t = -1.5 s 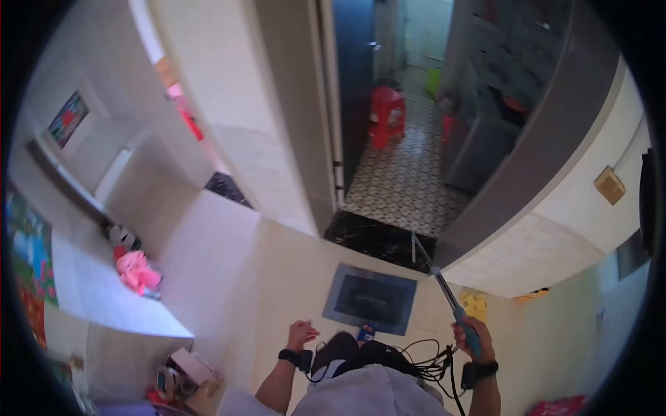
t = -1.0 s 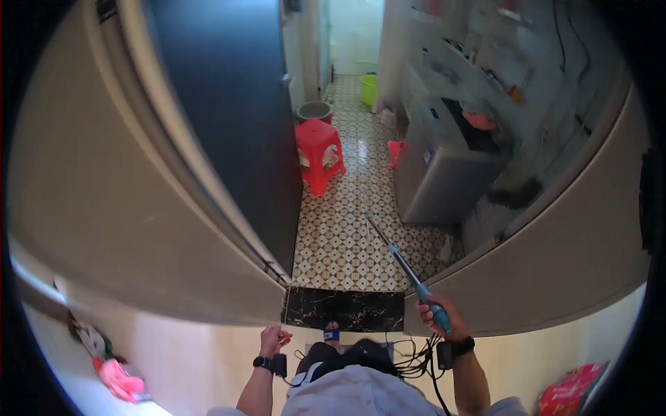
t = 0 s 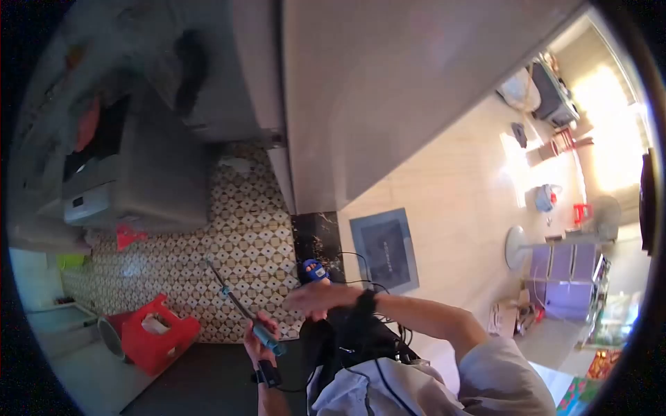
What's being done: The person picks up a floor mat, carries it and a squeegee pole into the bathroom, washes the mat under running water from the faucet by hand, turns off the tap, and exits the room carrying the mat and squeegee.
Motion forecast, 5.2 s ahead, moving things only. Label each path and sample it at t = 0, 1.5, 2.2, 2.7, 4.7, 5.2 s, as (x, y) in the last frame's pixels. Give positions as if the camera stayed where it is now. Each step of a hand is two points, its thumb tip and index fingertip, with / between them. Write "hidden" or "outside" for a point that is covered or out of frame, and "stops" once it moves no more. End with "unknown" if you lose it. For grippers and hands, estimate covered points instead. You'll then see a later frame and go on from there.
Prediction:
squeegee pole with teal grip: (227, 292) (327, 282) (310, 295) (281, 306) (54, 312) (38, 309)
blue bathroom floor mat: (384, 253) (367, 259) (365, 260) (363, 261) (117, 286) (89, 290)
left hand: (250, 320)/(258, 314) (351, 313)/(357, 315) (346, 325)/(352, 325) (332, 335)/(336, 337) (66, 326)/(71, 329) (46, 322)/(49, 326)
right hand: (298, 306)/(299, 307) (409, 253)/(412, 250) (390, 255)/(386, 248) (364, 263)/(361, 255) (88, 273)/(87, 275) (61, 282)/(63, 283)

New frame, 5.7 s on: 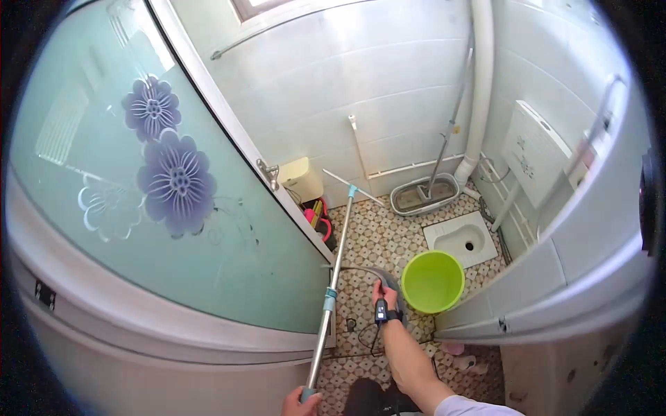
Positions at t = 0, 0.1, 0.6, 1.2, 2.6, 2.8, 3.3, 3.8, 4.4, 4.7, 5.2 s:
squeegee pole with teal grip: (330, 298) (326, 280) (337, 224) (349, 209) (344, 214) (346, 217) (352, 210) (364, 199) (359, 192) (370, 200) (380, 200)
blue bathroom floor mat: (370, 270) (371, 259) (359, 228) (372, 229) stops
left hand: (319, 393)/(313, 394) (317, 375)/(311, 378) (326, 289)/(320, 293) (341, 257)/(334, 262) (340, 260)/(336, 269) (347, 267)/(344, 274) (350, 254)/(359, 259) (372, 235)/(375, 244) (372, 226)/(374, 235) (377, 209)/(382, 220) (381, 205)/(388, 212)
right hand: (377, 279)/(374, 288) (372, 262)/(369, 269) (381, 204)/(377, 206) (348, 112)/(357, 113) (341, 239)/(345, 241) (345, 242)/(350, 243) (351, 234)/(355, 239) (367, 223)/(366, 228) (365, 216)/(364, 220) (375, 211)/(377, 216) (387, 219)/(387, 206)

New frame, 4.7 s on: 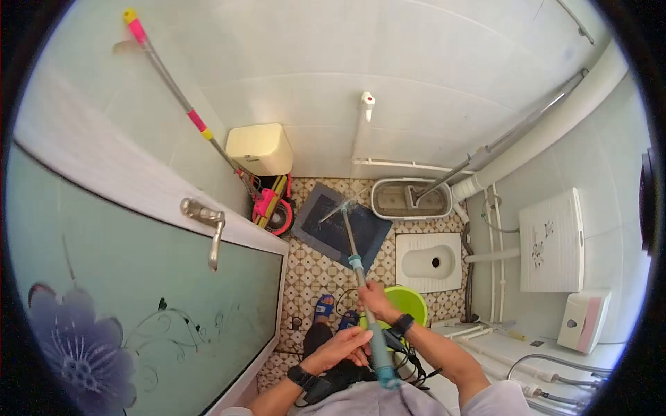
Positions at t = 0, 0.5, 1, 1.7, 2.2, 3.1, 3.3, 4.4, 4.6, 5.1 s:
squeegee pole with teal grip: (356, 263) (373, 281) (373, 285) (400, 287) (377, 294) (386, 283) (383, 279) (426, 282) (420, 278) (413, 286)
left hand: (368, 330)/(368, 337) (370, 283)/(374, 289) (375, 283)/(386, 285) (409, 299)/(418, 301) (388, 308)/(399, 304) (403, 296)/(412, 283) (400, 293)/(409, 278) (334, 321)/(335, 323) (327, 324)/(328, 323) (341, 324)/(342, 324)
right hand: (359, 285)/(360, 288) (374, 326)/(379, 302) (382, 396)/(390, 373) outside/(413, 405) outside/(418, 404) outside/(441, 401) outside/(443, 397) (433, 339)/(426, 337) (417, 332)/(410, 333) (405, 339)/(407, 346)

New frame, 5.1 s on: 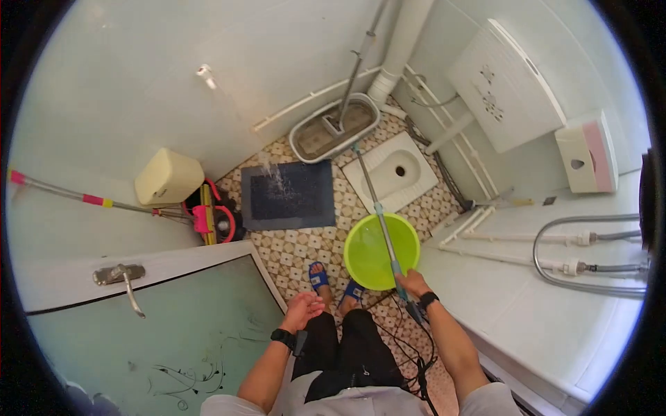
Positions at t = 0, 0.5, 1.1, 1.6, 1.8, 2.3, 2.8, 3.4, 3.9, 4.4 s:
blue bathroom floor mat: (288, 194) (288, 194) (288, 194) (284, 197) (274, 195) (255, 146) (238, 123) (233, 131) (232, 126) (240, 135)
left hand: (313, 294)/(315, 294) (356, 300)/(365, 297) (296, 266)/(307, 267) (293, 262)/(305, 262) (290, 256)/(296, 256) (231, 153)/(223, 141) (222, 121)/(226, 127) (221, 120)/(222, 117) (227, 125)/(215, 134) (241, 139)/(243, 138)
right hand: (395, 271)/(405, 276) (360, 231)/(354, 234) (324, 221)/(332, 224) (310, 221)/(313, 224) (291, 207)/(294, 211) (222, 144)/(226, 148) (232, 114)/(236, 108) (244, 123)/(240, 115) (235, 113)/(238, 109) (228, 116)/(242, 112)

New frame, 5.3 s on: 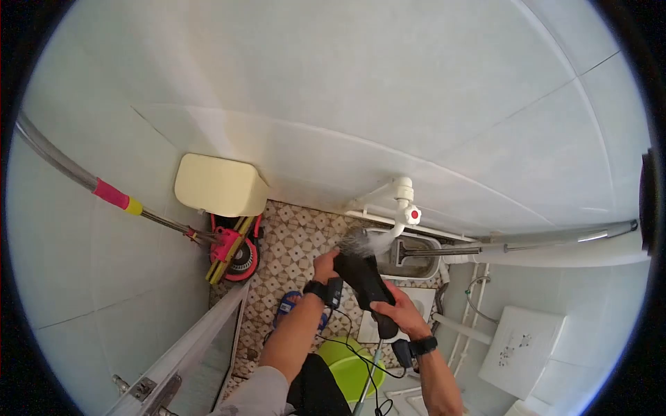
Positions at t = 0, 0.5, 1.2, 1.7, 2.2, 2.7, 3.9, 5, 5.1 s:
blue bathroom floor mat: (363, 279) (363, 279) (370, 296) (352, 266) (332, 259) (349, 255) (347, 246) (365, 274) (362, 271)
left hand: (339, 250)/(340, 250) (347, 242)/(349, 241) (353, 245)/(355, 245) (323, 254)/(328, 245) (359, 275)/(360, 267) (347, 264)/(345, 256) (379, 255)/(372, 247) (375, 251)/(375, 241) (376, 250)/(373, 235)
right hand: (373, 300)/(376, 280) (386, 326)/(400, 308) (396, 356)/(418, 339) (393, 291)/(391, 285) (366, 258)/(365, 257) (369, 275)/(383, 261) (365, 273)/(362, 259) (386, 254)/(374, 253) (386, 257)/(377, 256)

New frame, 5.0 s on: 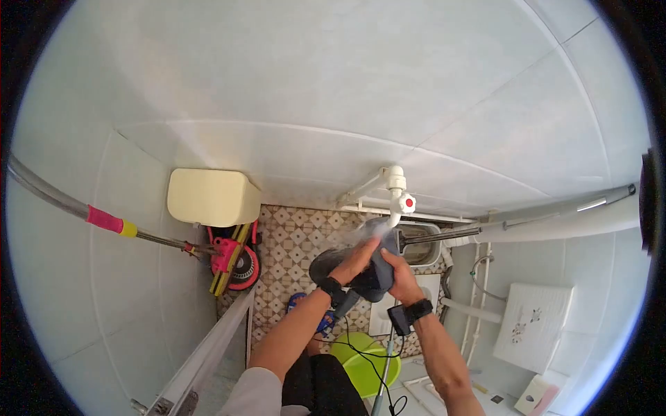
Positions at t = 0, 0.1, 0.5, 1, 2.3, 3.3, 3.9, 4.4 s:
blue bathroom floor mat: (366, 268) (363, 265) (354, 256) (338, 258) (365, 265) (335, 239) (346, 252) (331, 297)
left hand: (374, 244)/(373, 233) (375, 243)/(370, 228) (359, 250)/(357, 249) (367, 282)/(361, 280) (354, 252)/(356, 248) (325, 243)/(323, 238) (337, 246)/(337, 244) (293, 357)/(295, 358)
right hand: (385, 246)/(373, 245) (386, 249)/(377, 248) (378, 242)/(384, 238) (365, 251)/(362, 253) (409, 298)/(407, 285) (406, 249)/(406, 245) (400, 274)/(399, 273) (367, 349)/(368, 348)

